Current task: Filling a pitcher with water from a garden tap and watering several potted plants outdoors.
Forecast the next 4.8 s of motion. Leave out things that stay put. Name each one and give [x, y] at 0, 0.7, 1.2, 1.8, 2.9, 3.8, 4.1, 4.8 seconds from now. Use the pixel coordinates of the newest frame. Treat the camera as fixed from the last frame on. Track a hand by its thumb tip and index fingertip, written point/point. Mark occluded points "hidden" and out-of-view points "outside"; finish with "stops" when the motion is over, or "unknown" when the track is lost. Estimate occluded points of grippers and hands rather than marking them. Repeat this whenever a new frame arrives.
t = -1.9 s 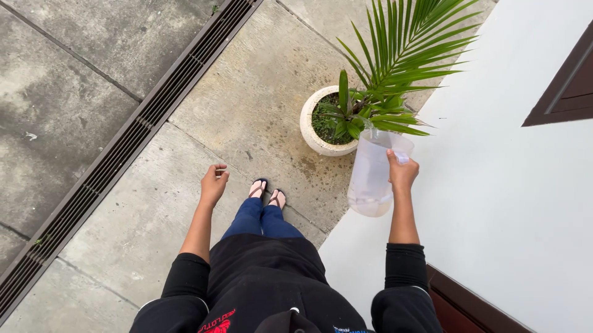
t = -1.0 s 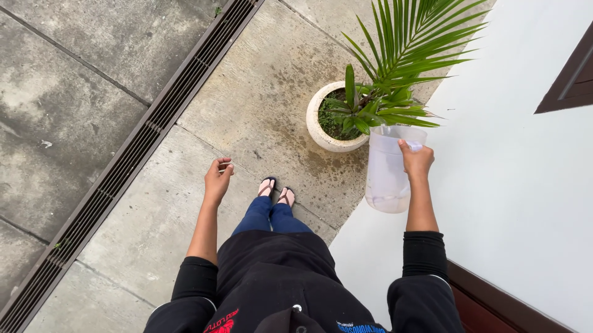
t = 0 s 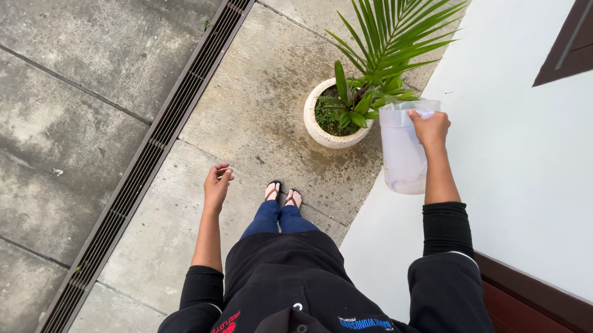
translucent plastic pitcher: [406, 148] [401, 139] [377, 124] [214, 33] outside outside outside outside
left hand: [230, 170]/[227, 164] [225, 173]/[222, 167] [237, 164]/[235, 158] [183, 72]/[181, 60] outside outside outside outside
right hand: [408, 111]/[419, 124] [404, 102]/[413, 113] [385, 113]/[391, 122] [232, 44]/[243, 55] outside outside outside outside

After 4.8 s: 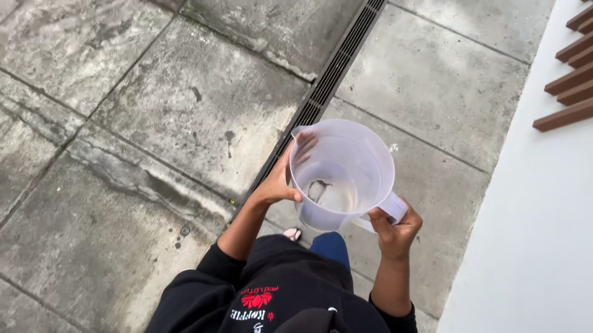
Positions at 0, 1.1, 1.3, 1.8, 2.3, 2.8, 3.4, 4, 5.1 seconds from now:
translucent plastic pitcher: [338, 174] outside outside outside outside outside outside outside outside
left hand: [299, 201]/[304, 130] outside outside outside outside outside outside outside outside
right hand: [375, 209]/[381, 214] outside outside outside outside outside outside outside outside

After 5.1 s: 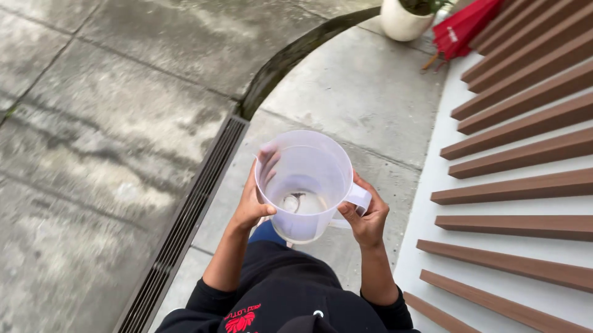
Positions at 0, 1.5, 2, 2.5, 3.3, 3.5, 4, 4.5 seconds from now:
translucent plastic pitcher: [303, 184] outside outside outside outside outside outside outside
left hand: [272, 210]/[266, 146] outside outside outside outside stops
right hand: [340, 204]/[353, 174] outside outside outside outside outside outside outside

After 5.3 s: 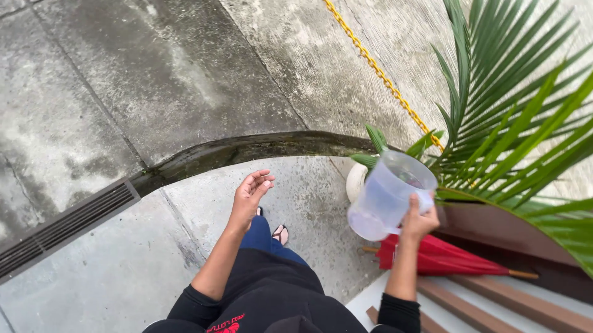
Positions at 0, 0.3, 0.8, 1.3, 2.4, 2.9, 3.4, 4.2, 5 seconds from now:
translucent plastic pitcher: [389, 194] [288, 115] [136, 51] outside outside outside outside outside outside
left hand: [268, 183]/[268, 172] [226, 135]/[222, 119] [46, 38]/[90, 21] outside outside outside outside outside outside
right hand: [412, 193]/[425, 190] [316, 138]/[333, 116] [199, 67]/[197, 42] outside outside outside unknown

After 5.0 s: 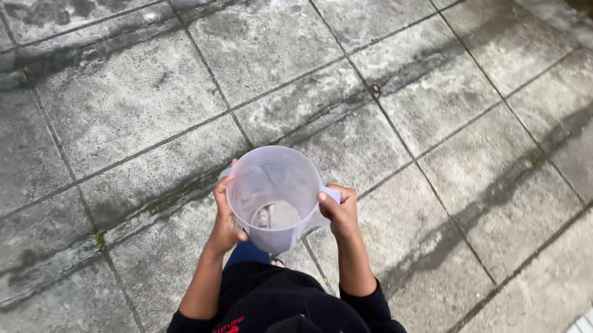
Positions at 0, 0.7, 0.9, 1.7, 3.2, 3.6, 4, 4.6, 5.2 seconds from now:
translucent plastic pitcher: [274, 196] outside outside outside outside outside outside outside outside
left hand: [245, 241]/[229, 173] outside outside outside outside outside outside outside outside
right hand: [324, 196]/[332, 207] outside outside outside outside outside outside outside outside

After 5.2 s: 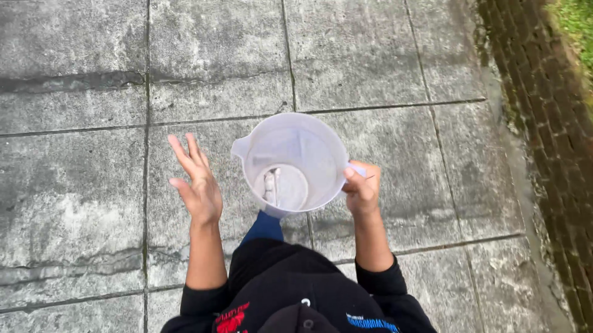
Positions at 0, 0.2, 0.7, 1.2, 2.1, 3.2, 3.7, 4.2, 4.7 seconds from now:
translucent plastic pitcher: [293, 165] [282, 84] outside outside outside outside outside outside outside
left hand: [175, 183]/[173, 136] [206, 61]/[214, 34] outside outside outside outside outside outside outside
right hand: [345, 173]/[352, 186] [335, 85]/[342, 101] outside outside outside outside outside outside outside

